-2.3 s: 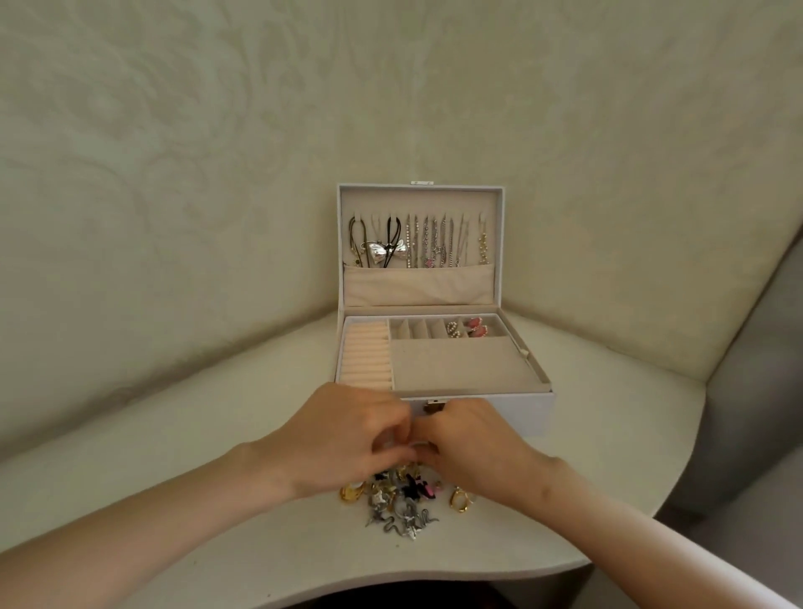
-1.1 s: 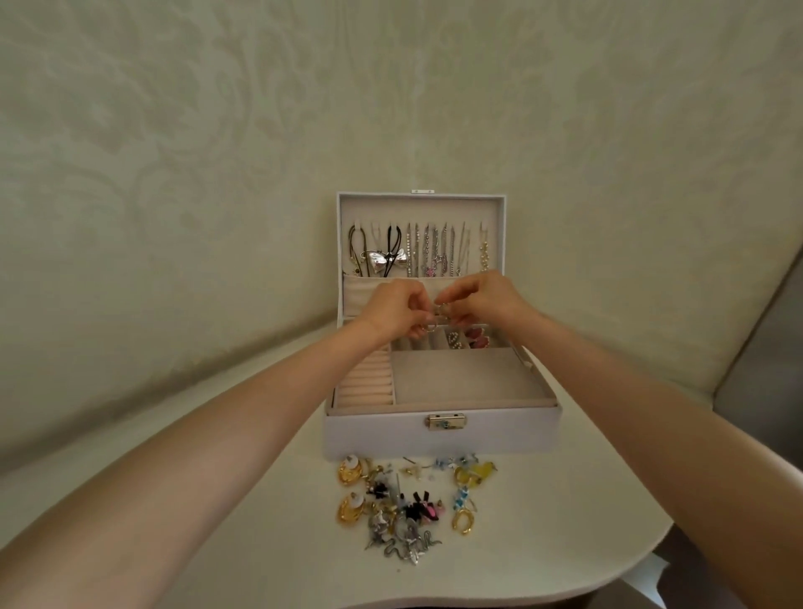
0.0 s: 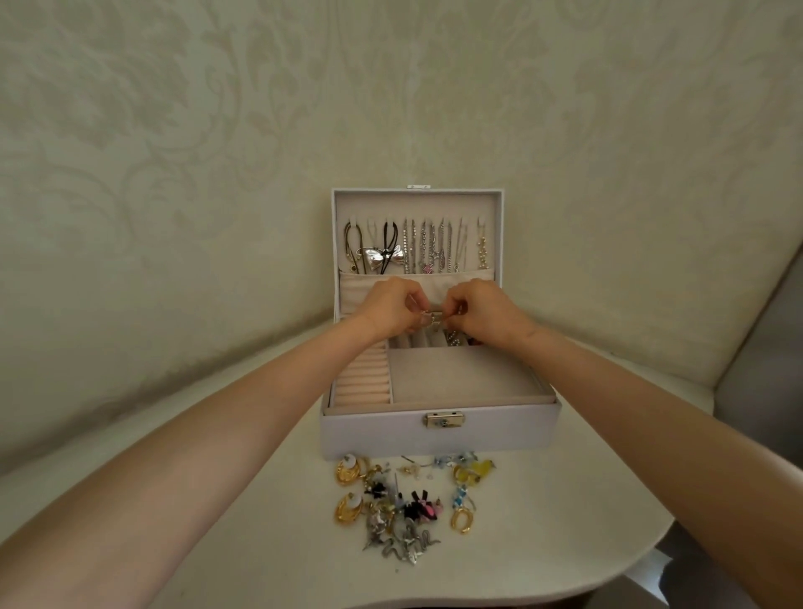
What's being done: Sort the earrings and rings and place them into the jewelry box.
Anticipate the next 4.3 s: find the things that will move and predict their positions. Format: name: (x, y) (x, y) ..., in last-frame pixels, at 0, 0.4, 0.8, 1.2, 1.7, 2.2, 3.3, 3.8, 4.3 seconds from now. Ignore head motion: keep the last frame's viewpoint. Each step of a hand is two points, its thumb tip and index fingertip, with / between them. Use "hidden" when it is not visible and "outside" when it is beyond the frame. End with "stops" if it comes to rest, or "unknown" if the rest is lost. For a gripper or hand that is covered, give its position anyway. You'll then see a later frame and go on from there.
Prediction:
gold ornate earrings: (434, 318) (435, 304) (446, 319) (447, 325) (441, 335) stops
left hand: (425, 323)/(427, 311) (428, 310)/(431, 307) (430, 328)/(439, 320) (441, 327)/(441, 321) (433, 329)/(437, 325) (421, 405)/(423, 400) (367, 461)/(374, 445) (395, 503)/(412, 484) (378, 496)/(399, 487)
right hand: (447, 323)/(446, 320) (443, 325)/(436, 298) (449, 326)/(449, 319) (451, 330)/(451, 323) (444, 331)/(442, 324) (451, 436)/(441, 433) (393, 464)/(380, 441) (414, 455)/(418, 447) (439, 463)/(430, 450)

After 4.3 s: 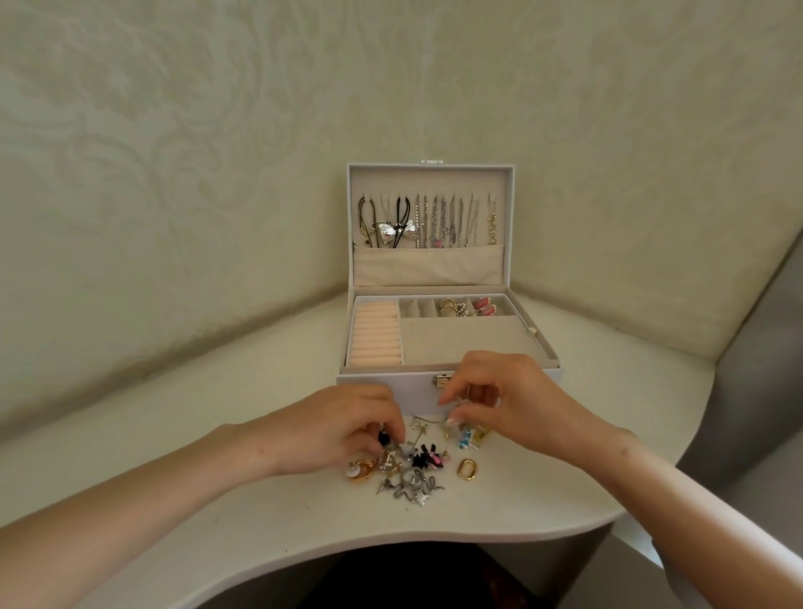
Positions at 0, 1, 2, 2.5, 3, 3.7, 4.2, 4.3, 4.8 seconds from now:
small gold pearl earrings: hidden hidden (431, 279) (435, 294) (441, 292) (441, 283) (438, 297) (439, 299) (433, 303)
left hand: (390, 447)/(409, 440) (394, 470)/(399, 466) (428, 288)/(423, 276) (428, 303)/(428, 294) (436, 299)/(435, 291) (435, 289)/(431, 283) (429, 299)/(431, 288) (427, 302)/(429, 294) (427, 291)/(425, 292)
right hand: (446, 419)/(439, 407) (475, 381)/(468, 367) (431, 287)/(432, 276) (439, 296)/(438, 293) (442, 294)/(440, 291) (441, 286)/(441, 281) (439, 297)/(439, 294) (440, 299)/(439, 295) (440, 298)/(435, 300)

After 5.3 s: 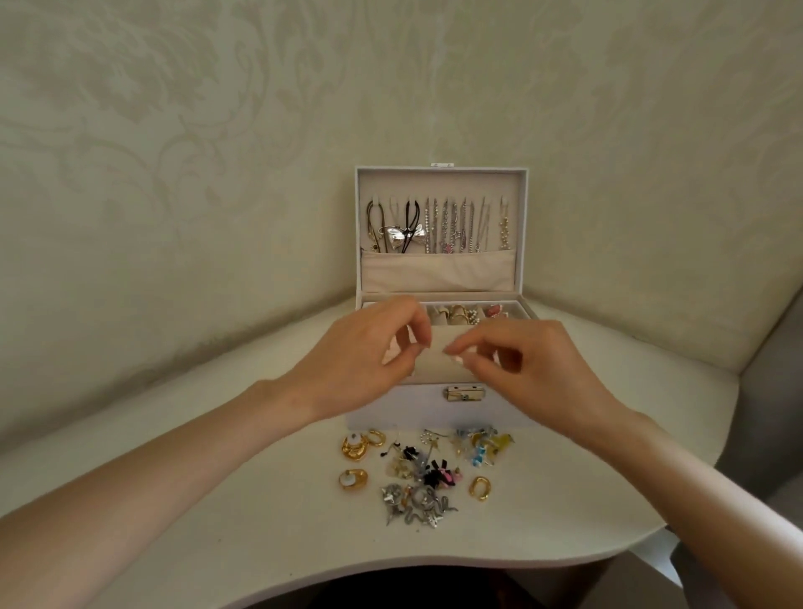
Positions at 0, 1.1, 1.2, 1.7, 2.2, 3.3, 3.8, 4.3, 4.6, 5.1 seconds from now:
silver openwork ring: (423, 499) (416, 460) (415, 456) (389, 346) (385, 309) (385, 311) (383, 311) (381, 312) (381, 312) hidden
chunky silver ring: (394, 495) (394, 495) (394, 495) (388, 483) (392, 459) (403, 440) (407, 438) (410, 424) (406, 433) (409, 369)
left hand: (419, 346)/(428, 345) (421, 470)/(417, 469) (418, 457)/(414, 460) (389, 355)/(394, 342) (390, 318)/(390, 309) (382, 295)/(380, 293) (431, 331)/(437, 332) (399, 425)/(403, 426) (395, 432)/(404, 419) (407, 367)/(415, 350)
right hand: (457, 359)/(442, 354) (447, 446)/(447, 448) (455, 428)/(455, 430) (382, 484)/(367, 469) (402, 460)/(399, 463) (409, 434)/(386, 430) (417, 435)/(398, 428) (415, 431)/(407, 414) (415, 439)/(401, 425) (413, 370)/(405, 362)

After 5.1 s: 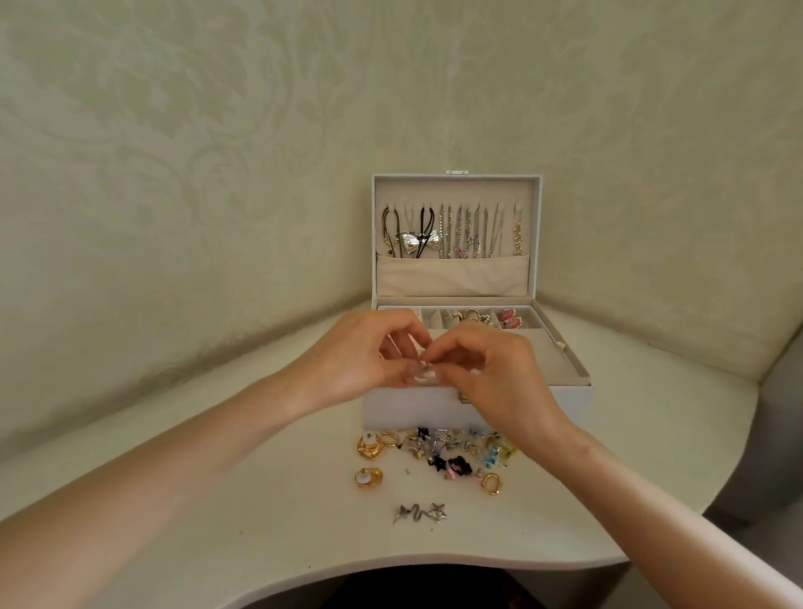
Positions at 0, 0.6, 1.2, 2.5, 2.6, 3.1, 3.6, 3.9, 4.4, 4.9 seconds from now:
chunky silver ring: (424, 370) (403, 310) hidden hidden hidden hidden hidden hidden hidden hidden
blue beaded ring: (492, 457) (492, 457) (492, 457) (399, 319) (405, 319) (396, 316) (396, 322) (397, 323) hidden hidden
small gold hoop earring: hidden hidden hidden (496, 445) (496, 445) (492, 448) (495, 448) (493, 452) (495, 368) (469, 298)
left hand: (421, 369)/(430, 352) (400, 299)/(400, 297) (415, 316)/(419, 308) (400, 323)/(397, 315) (404, 322)/(401, 314) (398, 315)/(396, 310) (401, 319)/(394, 312) (400, 315)/(394, 313) (456, 307)/(458, 310) (467, 301)/(465, 299)
right hand: (427, 372)/(420, 364) (409, 315)/(407, 297) (465, 368)/(463, 367) (486, 390)/(484, 396) (494, 424)/(484, 424) (500, 462)/(493, 461) (514, 446)/(497, 437) (485, 447)/(474, 437) (493, 374)/(489, 368) (475, 315)/(473, 294)

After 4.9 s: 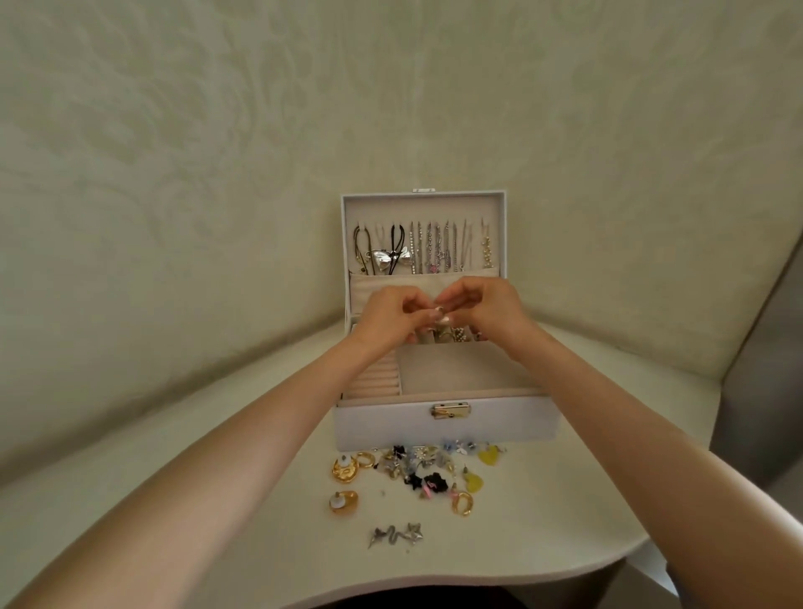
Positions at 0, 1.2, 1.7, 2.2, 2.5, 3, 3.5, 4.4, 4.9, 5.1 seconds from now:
small gold hoop earring: (440, 313) (438, 329) (435, 331) (432, 332) (428, 340) stops
silver star earring: hidden hidden hidden hidden hidden hidden (396, 431) (386, 493) stops
left hand: (439, 316)/(437, 314) (433, 324)/(426, 321) (434, 317)/(430, 317) (430, 325)/(423, 316) (422, 379)/(407, 374) (399, 475)/(395, 462) (400, 427)/(393, 433) (361, 468)/(358, 459) (401, 458)/(395, 458) (408, 462)/(398, 460)
right hand: (447, 329)/(443, 309) (458, 335)/(443, 320) (448, 334)/(439, 332) (446, 328)/(433, 323) (436, 410)/(424, 415) (420, 457)/(409, 451) (413, 455)/(401, 451) (443, 439)/(418, 439) (454, 434)/(430, 432) (451, 449)/(430, 449)

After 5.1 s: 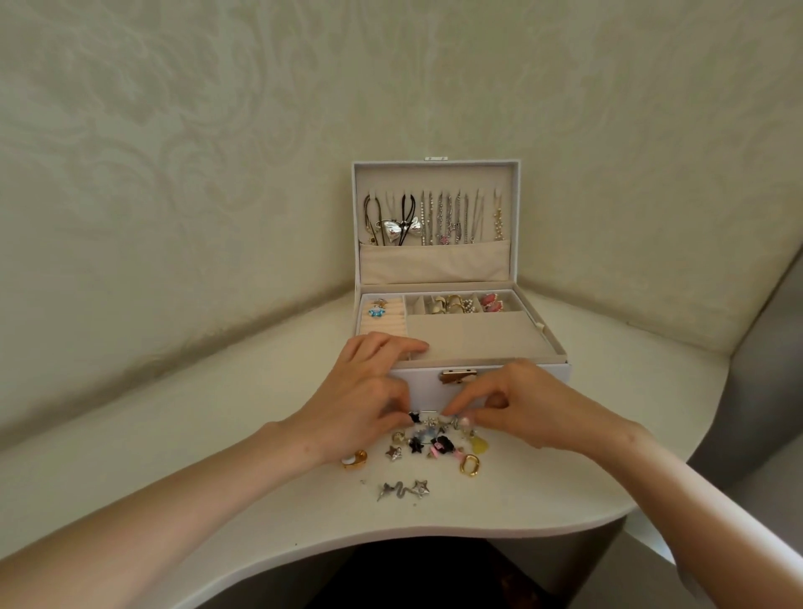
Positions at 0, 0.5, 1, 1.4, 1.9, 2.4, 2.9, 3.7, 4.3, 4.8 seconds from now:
black flower earring: (444, 445) (447, 440) (469, 404) (471, 368) (423, 287) (414, 298) stops
black and pink earring: (434, 451) (434, 451) (442, 442) (420, 423) (405, 304) (406, 309) (409, 307) hidden hidden hidden
left hand: (415, 425)/(406, 422) (412, 412)/(402, 412) (458, 459)/(442, 438) (451, 434)/(441, 431) (400, 293)/(404, 291) (392, 286)/(408, 284) (397, 289)/(409, 294) (388, 282)/(393, 288) (397, 283)/(405, 296) (395, 289)/(402, 301)
right hand: (458, 413)/(437, 412) (441, 443)/(437, 430) (470, 404)/(464, 405) (475, 374)/(470, 374) (430, 289)/(423, 283) (418, 295)/(412, 287) (426, 292)/(409, 289) (410, 303)/(416, 296) (413, 293)/(418, 297) (419, 291)/(422, 295)

